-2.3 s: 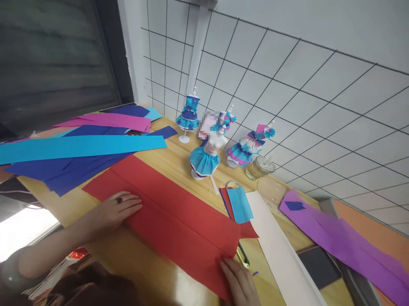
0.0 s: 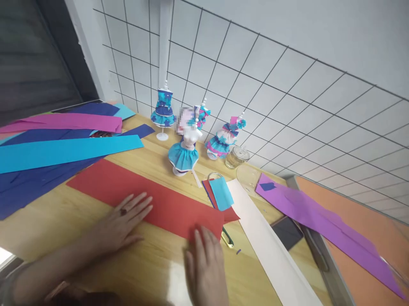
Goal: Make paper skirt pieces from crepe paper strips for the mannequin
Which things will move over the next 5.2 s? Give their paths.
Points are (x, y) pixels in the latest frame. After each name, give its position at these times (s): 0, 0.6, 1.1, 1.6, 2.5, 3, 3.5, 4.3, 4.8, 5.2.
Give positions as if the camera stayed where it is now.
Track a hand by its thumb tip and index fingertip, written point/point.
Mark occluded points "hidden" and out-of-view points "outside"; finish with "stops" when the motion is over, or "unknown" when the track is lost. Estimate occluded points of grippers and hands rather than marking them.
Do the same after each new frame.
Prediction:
long red crepe paper strip: (148, 199) (146, 198) (145, 197) (143, 197) stops
yellow and black thread snips: (227, 238) (227, 238) (227, 238) (225, 231) (241, 260) (237, 270) (237, 269) (234, 262) (229, 260) (226, 258)
left hand: (141, 230)/(151, 206) (149, 241)/(161, 214) (148, 241)/(161, 217) (149, 241)/(161, 217) (202, 228)/(201, 214) (202, 234)/(202, 218) (202, 233)/(202, 217) (201, 232)/(201, 223) (201, 229)/(204, 221) (201, 229)/(206, 220)
right hand: (190, 250)/(196, 230) (188, 265)/(197, 240) (191, 269)/(200, 244) (233, 251)/(225, 233) (257, 289)/(245, 272) (236, 276)/(241, 283) (237, 275)/(237, 278) (237, 269)/(235, 263) (232, 265)/(230, 257) (227, 264)/(226, 253)

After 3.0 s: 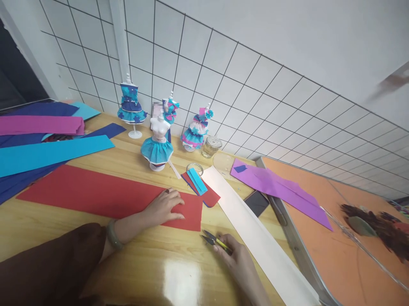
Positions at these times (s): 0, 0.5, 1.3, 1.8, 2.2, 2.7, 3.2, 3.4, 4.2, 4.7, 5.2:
yellow and black thread snips: (216, 241) (216, 240) (213, 236) (209, 235) (206, 235) (205, 234) (205, 234) (205, 234) (204, 234) (202, 235) (200, 235)
left hand: (183, 219)/(182, 206) (183, 218)/(182, 205) (182, 217)/(182, 209) (182, 215)/(184, 208) (182, 215)/(185, 206) (182, 214)/(183, 215) (182, 225)/(183, 216) (182, 229)/(183, 216) (181, 230)/(183, 215) (183, 224)/(183, 215) (183, 223)/(183, 215)
right hand: (215, 245)/(220, 251) (215, 244)/(216, 248) (215, 240)/(215, 236) (211, 238)/(210, 232) (206, 238)/(206, 231) (205, 238)/(205, 228) (206, 237)/(205, 230) (206, 237)/(206, 229) (205, 237)/(206, 231) (201, 237)/(202, 229) (200, 238)/(201, 230)

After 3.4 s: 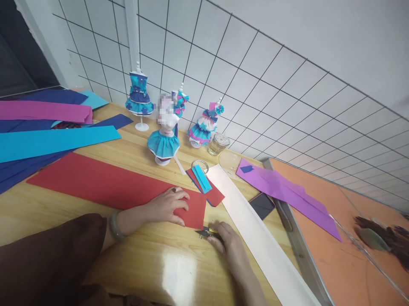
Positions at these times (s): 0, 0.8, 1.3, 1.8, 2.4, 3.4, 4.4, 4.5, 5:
yellow and black thread snips: (208, 233) (207, 233) (204, 234) (202, 234) (201, 233) (197, 231) (195, 231) stops
right hand: (209, 236)/(208, 228) (208, 236)/(208, 230) (204, 236)/(205, 228) (202, 236)/(204, 229) (201, 236)/(202, 229) (196, 234)/(200, 232) (194, 234)/(199, 236) (194, 234)/(199, 235) (190, 232)/(197, 236)

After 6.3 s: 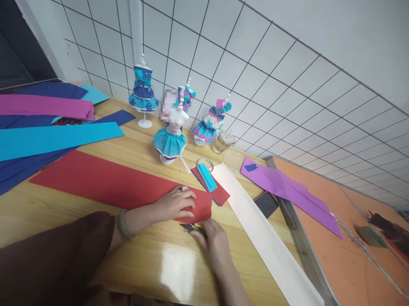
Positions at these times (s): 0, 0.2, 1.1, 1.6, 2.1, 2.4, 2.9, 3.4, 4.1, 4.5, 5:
yellow and black thread snips: (193, 228) (194, 228) (188, 227) (186, 226) (184, 225) (183, 226) (180, 224) (178, 225) (173, 224) stops
left hand: (193, 217)/(192, 210) (193, 216)/(192, 210) (193, 214)/(192, 210) (193, 214)/(191, 210) (193, 213)/(191, 210) (194, 213)/(192, 210) (194, 211)/(192, 210) (178, 207)/(183, 200) (165, 211)/(176, 194) stops
right hand: (193, 231)/(197, 230) (193, 231)/(197, 230) (187, 229)/(191, 227) (185, 230)/(190, 227) (182, 229)/(187, 224) (181, 228)/(185, 225) (177, 228)/(182, 224) (177, 229)/(182, 222) (171, 227)/(176, 220) stops

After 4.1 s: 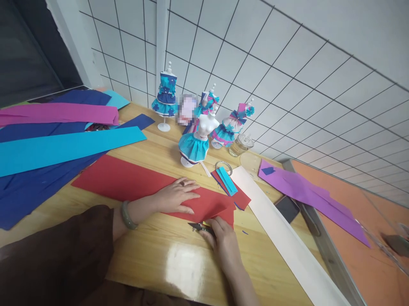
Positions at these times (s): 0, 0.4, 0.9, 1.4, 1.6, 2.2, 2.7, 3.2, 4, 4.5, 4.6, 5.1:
yellow and black thread snips: (201, 227) (201, 227) (198, 226) (197, 226) (195, 225) (192, 224) (189, 222) (186, 221) (183, 221) (180, 222) (180, 222) (177, 220)
right hand: (201, 230)/(203, 223) (200, 230)/(203, 224) (198, 230)/(201, 225) (196, 230)/(199, 226) (193, 229)/(198, 224) (191, 229)/(195, 225) (187, 227)/(192, 223) (185, 225)/(188, 221) (182, 224)/(186, 220) (179, 226)/(185, 221) (178, 226)/(184, 221) (176, 224)/(182, 220)

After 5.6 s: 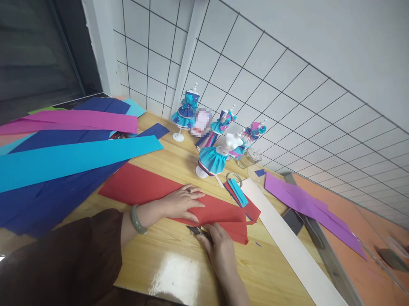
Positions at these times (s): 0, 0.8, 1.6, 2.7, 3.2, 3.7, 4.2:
long red crepe paper strip: (173, 193) (173, 194) (173, 193) (172, 193) (174, 195) (176, 198) (177, 201)
yellow and black thread snips: (199, 230) (198, 231) (195, 230) (192, 229) stops
right hand: (199, 234)/(202, 230) (199, 234)/(201, 232) (196, 233)/(198, 231) (192, 233)/(195, 231) stops

